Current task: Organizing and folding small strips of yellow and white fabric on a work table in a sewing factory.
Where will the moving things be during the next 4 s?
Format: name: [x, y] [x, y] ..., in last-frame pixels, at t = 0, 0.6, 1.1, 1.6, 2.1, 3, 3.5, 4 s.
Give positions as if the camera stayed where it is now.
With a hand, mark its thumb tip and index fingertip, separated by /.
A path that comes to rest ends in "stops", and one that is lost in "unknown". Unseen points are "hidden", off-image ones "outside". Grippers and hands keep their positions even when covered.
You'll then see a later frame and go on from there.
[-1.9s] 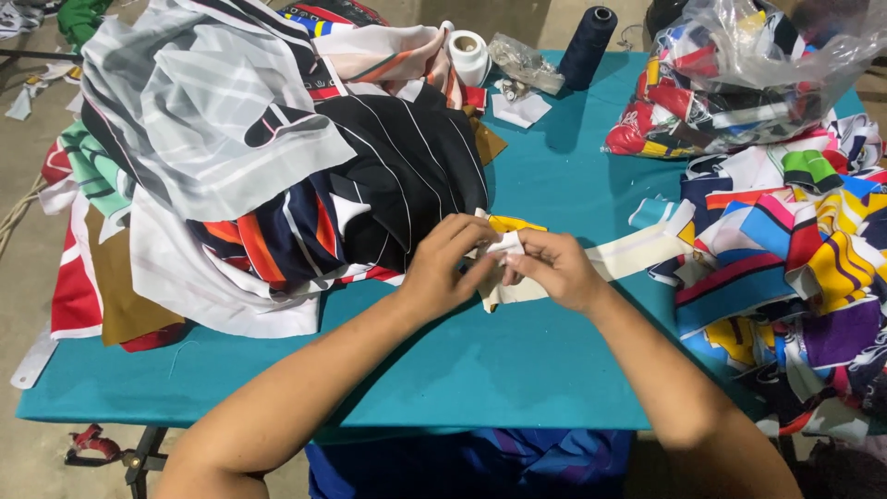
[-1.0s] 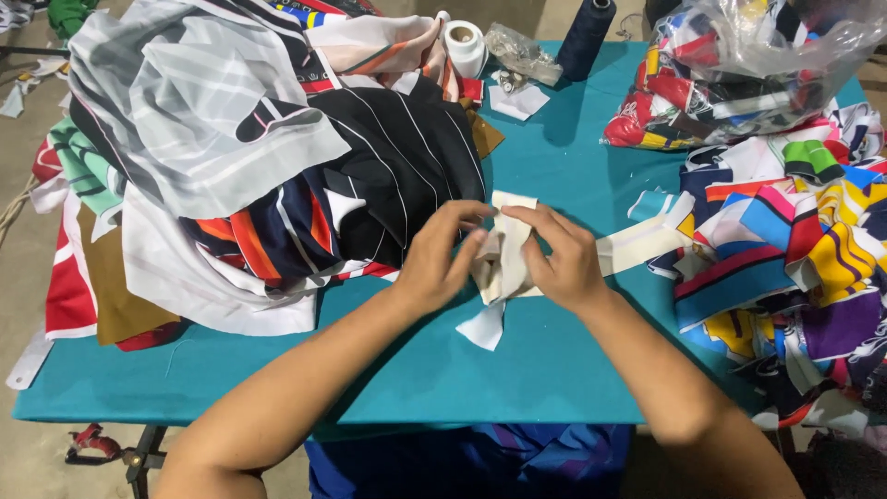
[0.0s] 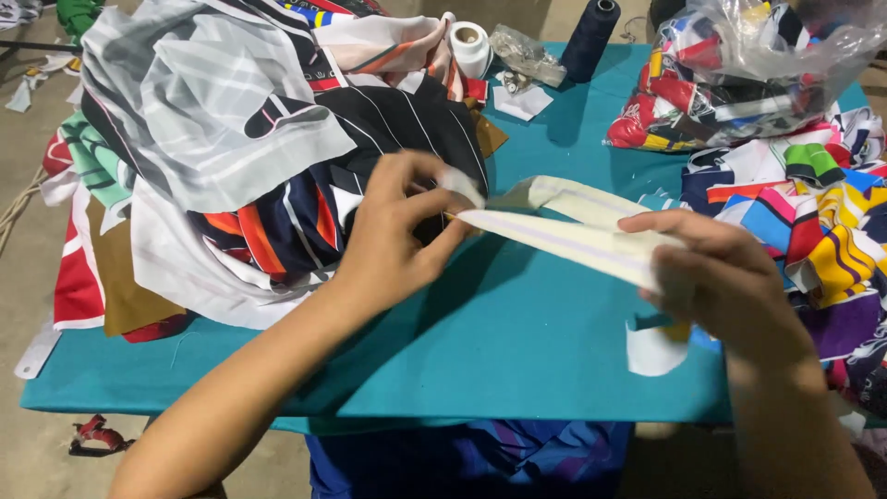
yellow fabric strip with purple stripe and white ends: [554, 233] [537, 300] [550, 285] [539, 303] [536, 296] [546, 292] [536, 300] [500, 270]
left hand: [470, 214]/[468, 209] [521, 295]/[554, 285] [523, 276]/[513, 248] [477, 295]/[507, 238] [530, 341]/[528, 314] [514, 326]/[518, 329] [532, 349]/[537, 358] [421, 199]/[437, 214]
right hand: [659, 253]/[625, 248] [559, 319]/[569, 259] [551, 299]/[531, 294] [535, 308]/[520, 280] [558, 305]/[532, 270] [579, 326]/[590, 254] [576, 364]/[580, 273] [557, 345]/[558, 358]

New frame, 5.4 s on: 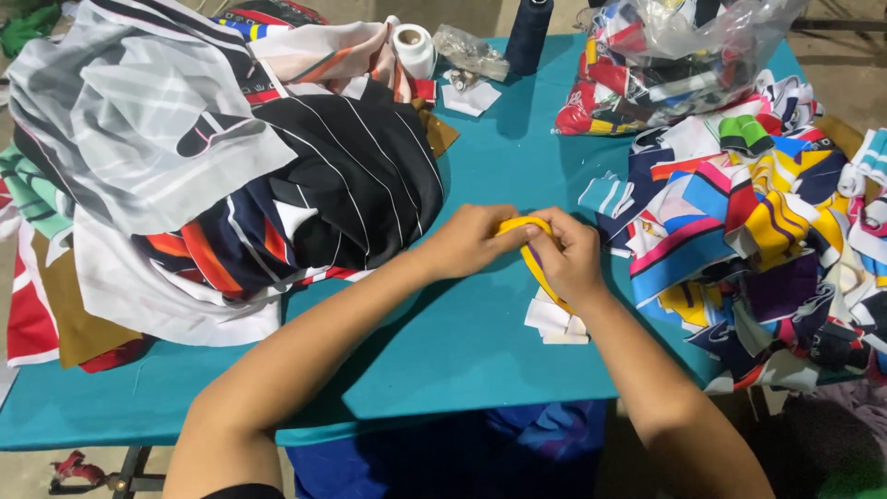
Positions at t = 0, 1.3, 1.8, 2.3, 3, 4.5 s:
yellow fabric strip with purple stripe and white ends: [535, 261] [485, 273] [468, 274] [471, 276] [463, 263] [462, 271]
left hand: [532, 228]/[514, 237] [458, 258]/[459, 265] [443, 258]/[455, 265] [449, 272]/[442, 276] [442, 252]/[461, 256] [467, 281]/[464, 288]
right hand: [534, 224]/[523, 233] [494, 270]/[485, 241] [488, 266]/[480, 250] [485, 276]/[478, 272] [487, 264]/[482, 263] [489, 287]/[477, 262]

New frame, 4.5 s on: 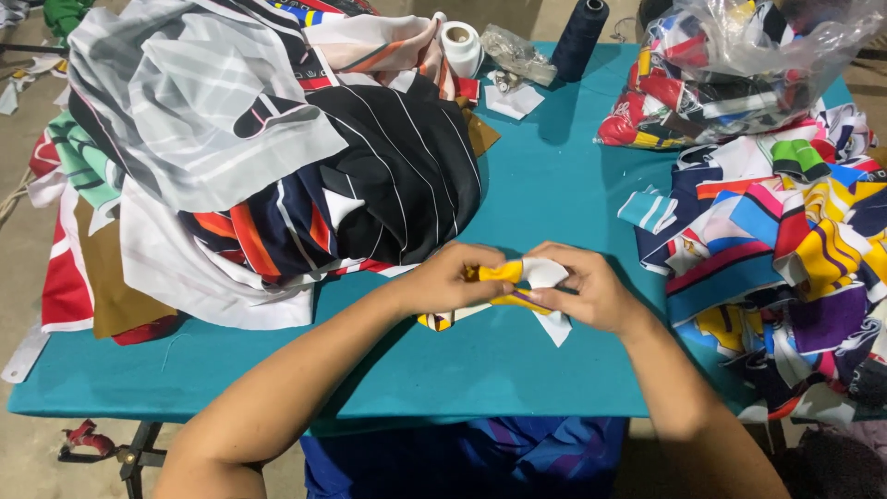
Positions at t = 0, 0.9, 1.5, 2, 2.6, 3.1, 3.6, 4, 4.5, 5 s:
yellow fabric strip with purple stripe and white ends: [504, 279] [507, 265] [495, 288] [495, 284] [485, 282] [484, 281] [481, 286] [483, 285] [484, 286] [536, 246]
left hand: [511, 290]/[507, 296] [499, 268]/[508, 263] [516, 294]/[526, 296] [514, 293]/[506, 287] [511, 282]/[514, 265] [501, 263]/[499, 264] [503, 263]/[502, 257] [508, 263]/[496, 263] [508, 267]/[506, 256] [447, 281]/[402, 286]
right hand: [529, 297]/[519, 270] [543, 257]/[534, 254] [535, 280]/[520, 265] [527, 287]/[517, 279] [529, 293]/[512, 283] [535, 265]/[525, 265] [535, 261]/[527, 258] [527, 271]/[517, 263] [533, 268]/[525, 270] [677, 198]/[667, 202]

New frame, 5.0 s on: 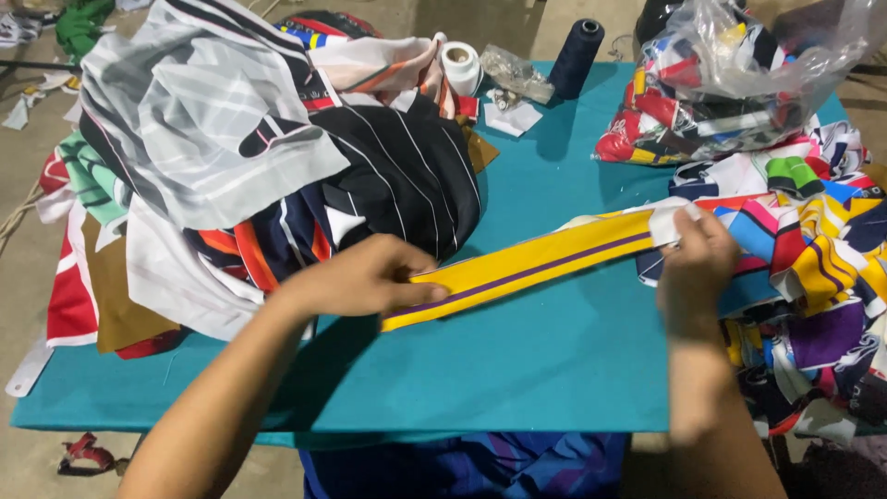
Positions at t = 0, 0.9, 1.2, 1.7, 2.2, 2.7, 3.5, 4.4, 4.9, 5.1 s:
yellow fabric strip with purple stripe and white ends: [535, 263] [521, 283] [528, 285] [533, 267] [527, 279] [532, 276] [504, 337] [479, 337] [462, 343] [463, 344]
left hand: [448, 299]/[404, 303] [381, 316]/[369, 322] [397, 324]/[387, 325] [390, 316]/[382, 321] [383, 322]/[373, 326] [458, 403]/[451, 409] [440, 336]/[439, 332] [375, 353]/[387, 353] [366, 351]/[372, 345] [401, 336]/[408, 323]
right hand: [673, 216]/[662, 220] [681, 239]/[692, 229] [691, 235]/[698, 229] [707, 229]/[720, 226] [686, 232]/[687, 229] [529, 362]/[504, 313] [515, 326]/[498, 316] [592, 274]/[589, 247] [588, 300]/[578, 290] [584, 269]/[577, 259]

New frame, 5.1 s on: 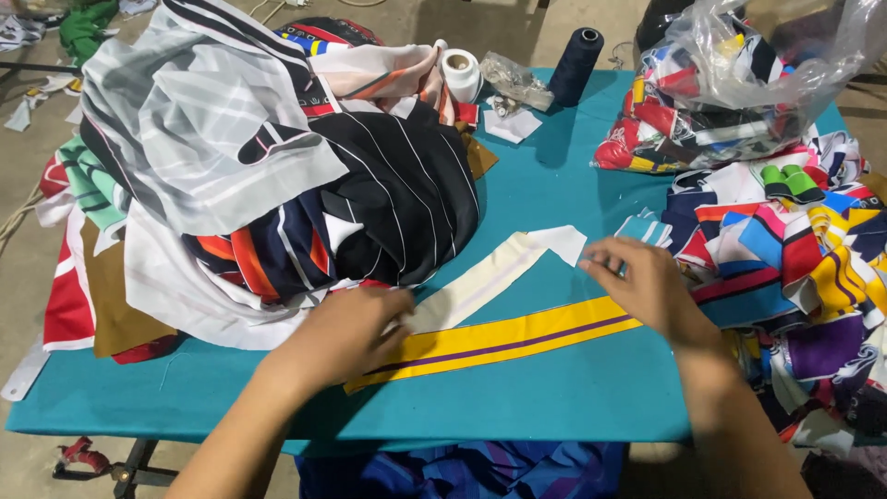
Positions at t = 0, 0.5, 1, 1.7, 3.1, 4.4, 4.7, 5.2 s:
yellow fabric strip with purple stripe and white ends: [464, 345] [482, 338] [481, 339] [474, 309] [458, 303] [471, 284] [465, 298] [465, 301]
left hand: [402, 337]/[410, 324] [467, 329]/[480, 304] [467, 328]/[455, 315] [445, 315]/[445, 301] [382, 335]/[394, 324] [398, 346]/[410, 316] [386, 380]/[396, 332] [384, 373]/[396, 342]
right hand: [586, 271]/[579, 261] [606, 229]/[594, 233] [625, 306]/[619, 282] [600, 263]/[606, 262] [585, 276]/[588, 274] [570, 206]/[581, 189] [560, 209]/[568, 204] [553, 205]/[561, 202]

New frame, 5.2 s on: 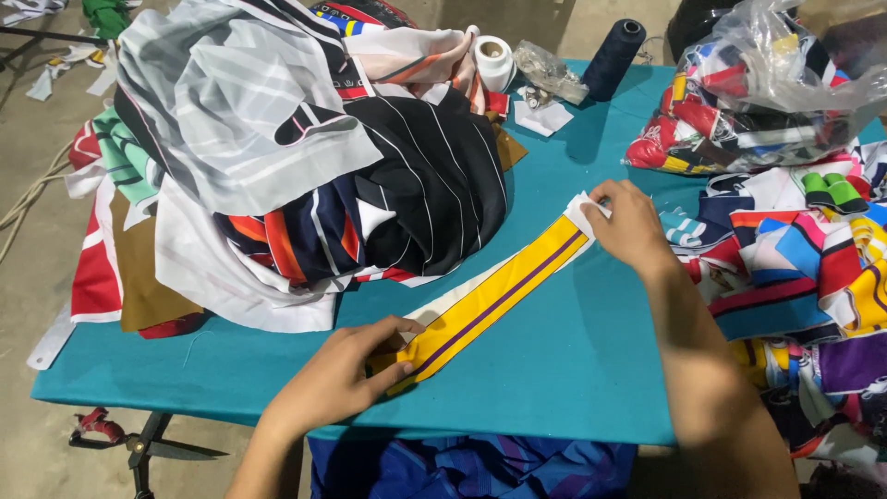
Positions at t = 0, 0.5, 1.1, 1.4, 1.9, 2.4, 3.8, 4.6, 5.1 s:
yellow fabric strip with purple stripe and white ends: [492, 298] [508, 286] [572, 283] [571, 274] [579, 271] [571, 275] [471, 295] [511, 286] [509, 289]
left hand: [412, 368]/[425, 337] [410, 361]/[415, 331] [446, 314]/[437, 319] [434, 303]/[425, 307] [434, 302]/[428, 305] [436, 318]/[441, 294] [410, 305]/[415, 291] [434, 325]/[432, 320] [433, 316]/[428, 318]
right hand: [584, 204]/[591, 201] [636, 206]/[641, 196] [741, 218]/[748, 213] [737, 217]/[750, 208] [750, 216]/[754, 210] [738, 221]/[740, 211] [494, 269]/[485, 263] [565, 248]/[568, 240] [569, 265]/[574, 266]

